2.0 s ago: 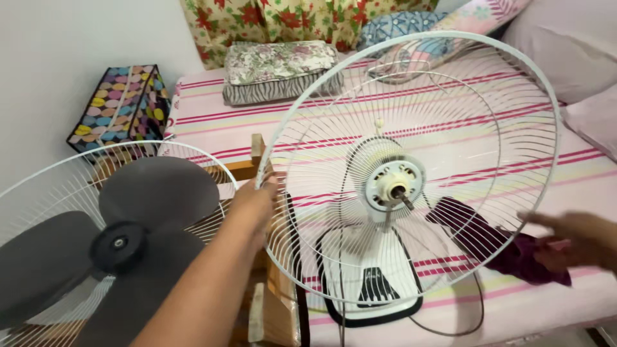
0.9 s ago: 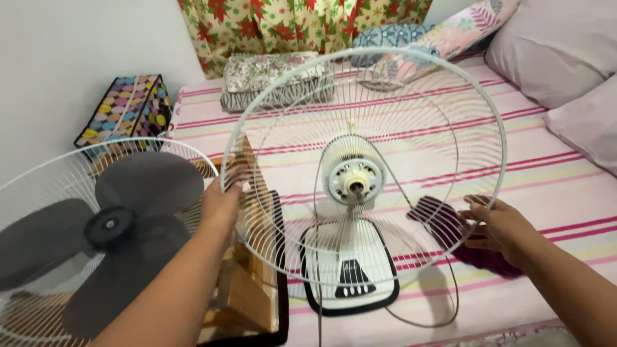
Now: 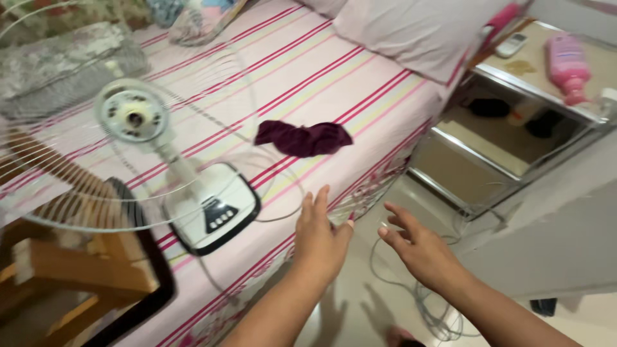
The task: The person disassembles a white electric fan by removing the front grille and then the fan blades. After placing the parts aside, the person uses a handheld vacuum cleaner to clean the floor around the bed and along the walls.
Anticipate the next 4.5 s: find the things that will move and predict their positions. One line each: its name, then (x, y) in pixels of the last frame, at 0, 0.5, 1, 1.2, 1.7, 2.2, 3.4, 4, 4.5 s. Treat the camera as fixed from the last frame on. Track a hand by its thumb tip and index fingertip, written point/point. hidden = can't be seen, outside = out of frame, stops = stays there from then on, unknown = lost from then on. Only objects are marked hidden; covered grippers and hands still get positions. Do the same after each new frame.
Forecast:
left hand: (349, 227)/(322, 188) outside/(563, 167) outside outside outside outside outside outside outside
right hand: (382, 231)/(388, 202) outside/(603, 178) outside outside outside outside outside outside outside

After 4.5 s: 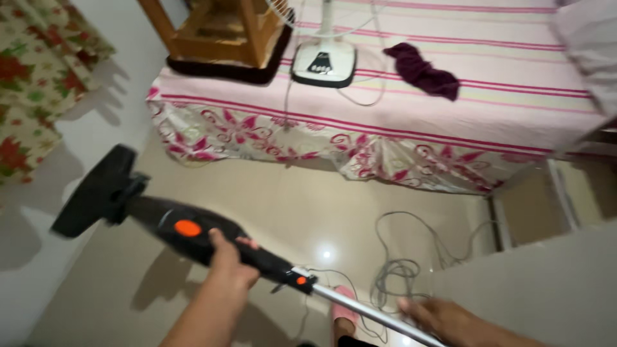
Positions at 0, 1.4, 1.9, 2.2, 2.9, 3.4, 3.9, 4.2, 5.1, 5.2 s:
black stick vacuum cleaner: (284, 272) (283, 214) (225, 226) (228, 194) (218, 206) (223, 212) (209, 152) (213, 136) (169, 239) (168, 242)
left hand: (210, 230)/(239, 241) (306, 253)/(318, 264) (233, 218)/(238, 220) (213, 183)/(225, 188) (236, 230)/(227, 223) (226, 266)/(232, 244) (200, 181)/(207, 158) (213, 161)/(217, 142) (163, 300)/(192, 280) (165, 300)/(201, 272)
right hand: (404, 302)/(410, 322) (281, 219)/(284, 222) (212, 226)/(220, 252) (194, 206)/(203, 217) (216, 238)/(203, 240) (216, 257)/(210, 270) (195, 177)/(194, 180) (202, 156)/(198, 165) (130, 307)/(130, 329) (132, 304)/(129, 329)

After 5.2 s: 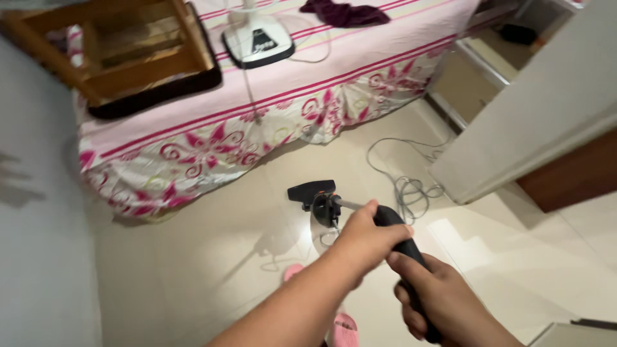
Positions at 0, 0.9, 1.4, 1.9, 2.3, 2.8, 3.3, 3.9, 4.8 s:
black stick vacuum cleaner: (342, 205) (307, 74) (289, 89) (270, 142) (287, 101) (304, 40) (292, 40) (275, 54) (229, 134)
left hand: (409, 229)/(386, 211) (328, 82)/(327, 76) (323, 111)/(326, 102) (287, 182)/(306, 164) (308, 133)/(317, 121) (323, 59)/(330, 52) (318, 65)/(326, 57) (312, 61)/(314, 60) (278, 137)/(280, 136)
right hand: (391, 251)/(399, 277) (312, 84)/(311, 98) (296, 108)/(297, 125) (259, 184)/(259, 204) (284, 131)/(284, 146) (309, 54)/(308, 64) (303, 54)/(308, 77) (307, 72)/(316, 83) (282, 162)/(287, 167)

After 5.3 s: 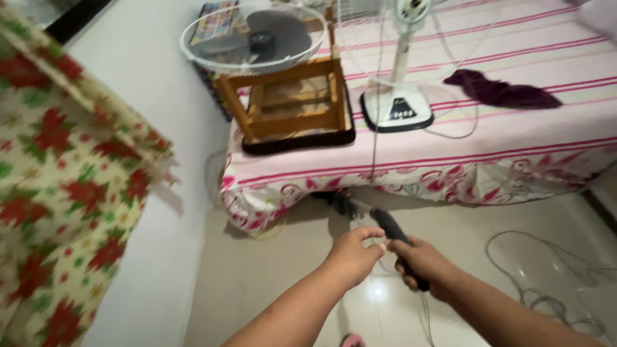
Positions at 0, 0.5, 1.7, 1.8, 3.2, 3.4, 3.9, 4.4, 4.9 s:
black stick vacuum cleaner: (362, 207) (402, 285) (288, 234) (288, 242) (124, 236) (133, 219) (150, 158) (166, 128) (177, 98)
left hand: (382, 249)/(378, 236) (442, 296)/(440, 309) (320, 250)/(326, 257) (326, 256)/(330, 264) (148, 264)/(153, 263) (130, 242)/(131, 233) (154, 163)/(153, 168) (170, 131)/(170, 137) (181, 101)/(180, 107)
right hand: (389, 242)/(390, 249) outside (306, 276)/(312, 286) (312, 286)/(315, 295) (98, 274)/(102, 281) (103, 261)/(110, 266) (158, 179)/(159, 186) (206, 144)/(209, 152) (198, 130)/(200, 141)

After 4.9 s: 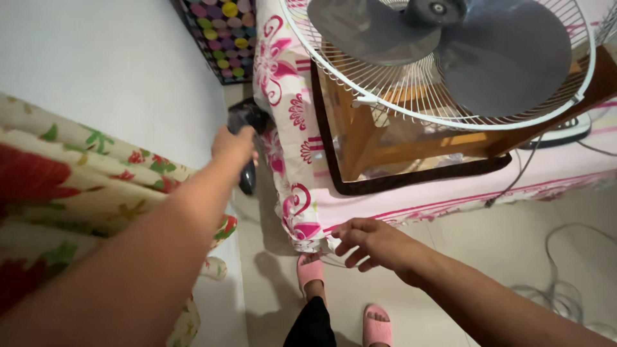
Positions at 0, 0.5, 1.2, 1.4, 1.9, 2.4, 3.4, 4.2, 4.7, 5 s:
black stick vacuum cleaner: (241, 120) (235, 175) (219, 123) (215, 104) (228, 100) (235, 197) (240, 123) (291, 326) outside outside
left hand: (251, 128)/(245, 134) (246, 210)/(237, 209) (223, 138)/(204, 136) (216, 119)/(194, 114) (233, 115)/(213, 107) (212, 257)/(196, 236) (239, 148)/(220, 136) outside/(310, 330) outside outside
right hand: (342, 234)/(336, 241) (345, 234)/(337, 241) (359, 230)/(347, 234) (358, 229)/(348, 234) (355, 232)/(345, 235) (355, 265)/(351, 275) (357, 261)/(349, 269) outside outside outside

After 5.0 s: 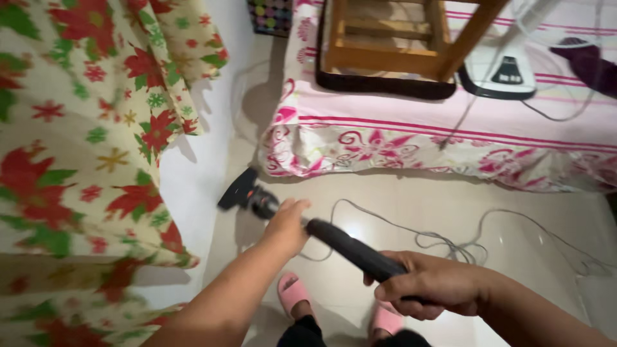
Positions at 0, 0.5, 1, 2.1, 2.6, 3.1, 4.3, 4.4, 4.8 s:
black stick vacuum cleaner: (304, 224) (426, 248) outside outside outside outside outside outside outside
left hand: (305, 231)/(309, 205) (404, 241)/(418, 238) (613, 294)/outside outside outside outside outside outside outside
right hand: (381, 296)/(371, 287) (540, 340)/(531, 330) outside outside outside outside outside outside outside

